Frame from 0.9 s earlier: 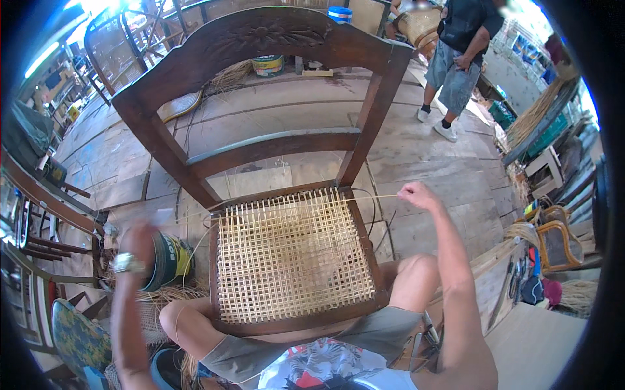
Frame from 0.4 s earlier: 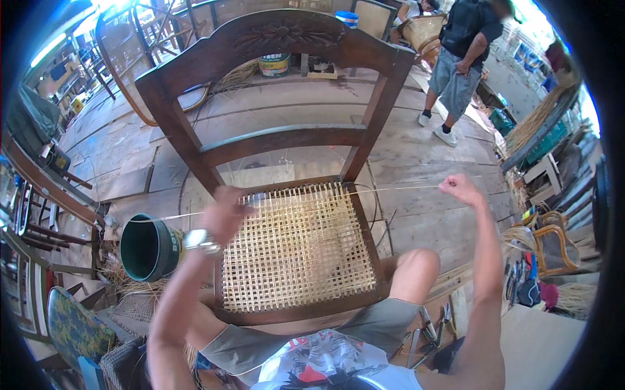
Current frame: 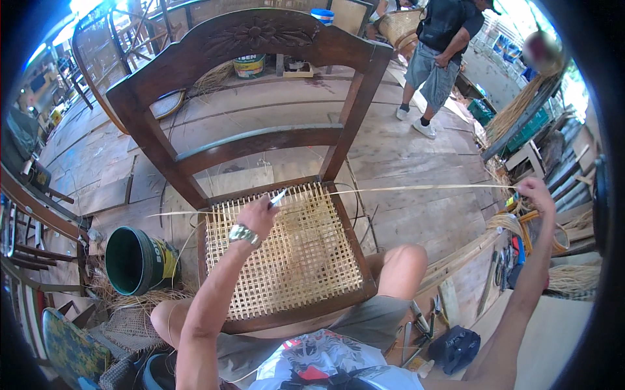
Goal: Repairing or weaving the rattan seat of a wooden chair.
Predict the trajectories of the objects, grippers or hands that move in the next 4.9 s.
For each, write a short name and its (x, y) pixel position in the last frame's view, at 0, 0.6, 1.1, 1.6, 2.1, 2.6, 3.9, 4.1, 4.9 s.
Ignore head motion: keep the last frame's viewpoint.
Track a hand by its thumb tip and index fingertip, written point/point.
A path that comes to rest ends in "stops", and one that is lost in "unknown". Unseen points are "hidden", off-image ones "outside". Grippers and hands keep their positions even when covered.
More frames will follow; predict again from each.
long thin rattan strand: (342, 192) (195, 219) (270, 204) (249, 210) (233, 214) (227, 217) (245, 215) stops
small silver-bladed knife: (275, 200) hidden (276, 202) (272, 204) (265, 197) (263, 198) (258, 206) (258, 205) (327, 205)
left hand: (275, 208)/(266, 210) (24, 255)/(20, 254) (275, 214)/(267, 202) (273, 213)/(268, 206) (272, 206)/(261, 206) (271, 208)/(261, 208) (270, 212)/(258, 211) (270, 211)/(258, 210) (329, 209)/(322, 204)
right hand: (516, 187)/(519, 192) (344, 192)/(346, 191) (400, 181)/(397, 176) (363, 189)/(364, 186) (339, 189)/(340, 191) (337, 194)/(339, 186) (328, 211)/(324, 208) stops

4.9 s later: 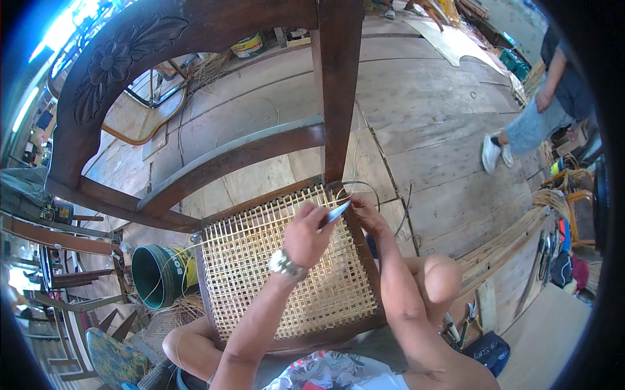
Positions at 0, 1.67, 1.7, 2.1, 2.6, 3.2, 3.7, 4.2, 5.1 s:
long thin rattan strand: (239, 232) (222, 239) (223, 239) (220, 238) (223, 240) (220, 237) (227, 232) (225, 229) (220, 230)
small silver-bladed knife: (334, 214) (257, 218) (259, 218) (247, 215) (221, 224) (221, 225) (230, 216) hidden hidden
awl with black and yellow handle: hidden hidden hidden hidden hidden hidden hidden (436, 371) (440, 357)
left hand: (336, 220)/(327, 213) (262, 226)/(252, 225) (261, 226)/(251, 225) (258, 223)/(247, 232) (233, 231)/(221, 240) (236, 232)/(224, 241) (243, 226)/(232, 232) (229, 220)/(219, 225) (238, 223)/(227, 231)
right hand: (342, 205)/(336, 201) (352, 206)/(350, 209) (354, 204)/(352, 208) (354, 208)/(355, 211) (346, 202)/(346, 210) (340, 209)/(334, 207) (360, 214)/(358, 215) (368, 219)/(368, 218) (446, 343)/(452, 334)

